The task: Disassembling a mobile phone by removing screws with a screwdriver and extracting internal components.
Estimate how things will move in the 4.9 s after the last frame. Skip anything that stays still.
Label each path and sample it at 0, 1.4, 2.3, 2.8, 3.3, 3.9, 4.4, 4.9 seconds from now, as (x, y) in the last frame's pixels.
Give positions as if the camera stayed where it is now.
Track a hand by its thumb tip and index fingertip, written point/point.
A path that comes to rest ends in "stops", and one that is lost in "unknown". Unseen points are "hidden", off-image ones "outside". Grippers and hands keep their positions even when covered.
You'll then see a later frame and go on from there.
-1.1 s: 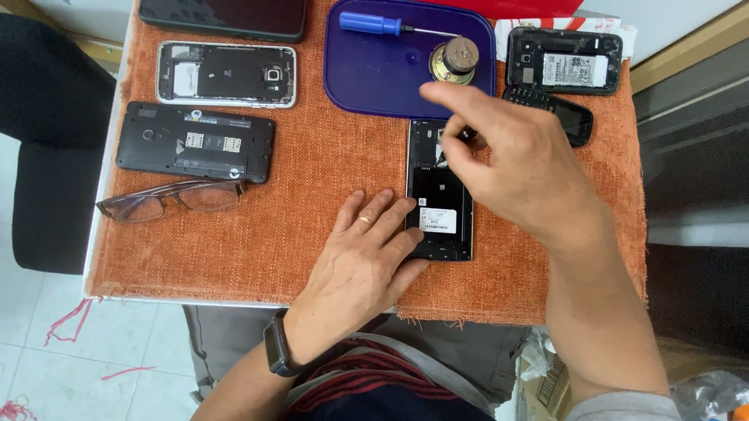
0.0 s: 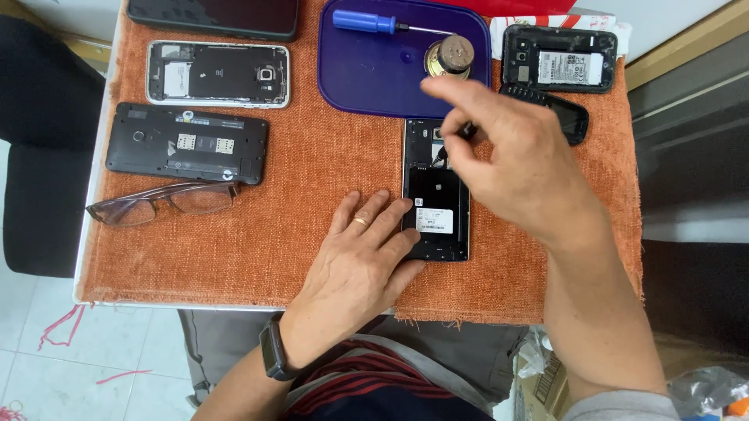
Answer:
black precision screwdriver: (461, 136) (461, 138) (544, 53) (545, 47) (558, 43) (571, 67) (519, 157) (511, 154)
left hand: (423, 265)/(415, 234) (425, 263)/(416, 235) (420, 166)/(414, 147) (468, 73)/(465, 47) (464, 60)/(453, 72) (429, 72)/(421, 87) (408, 134)/(408, 130) (409, 138)/(406, 131)
right hand: (452, 134)/(426, 86) (458, 135)/(427, 87) (547, 35)/outside (543, 34)/outside (556, 29)/outside (603, 28)/(605, 1) (541, 123)/(521, 107) (530, 122)/(517, 105)

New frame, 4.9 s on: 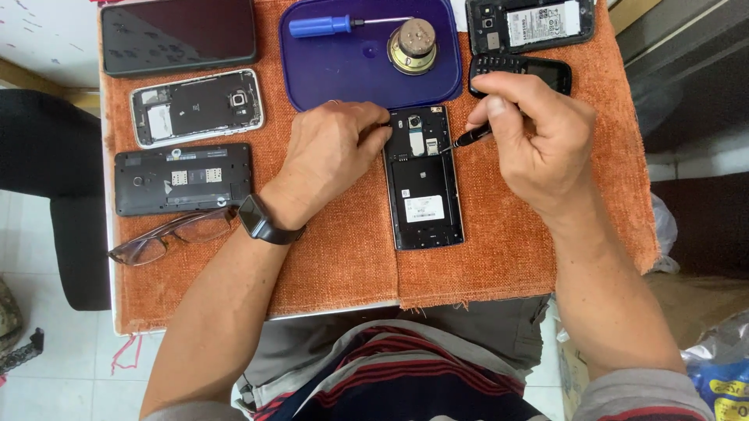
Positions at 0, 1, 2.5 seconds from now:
right hand: (492, 97)/(477, 82) (472, 105)/(464, 97) (440, 129)/(414, 112)

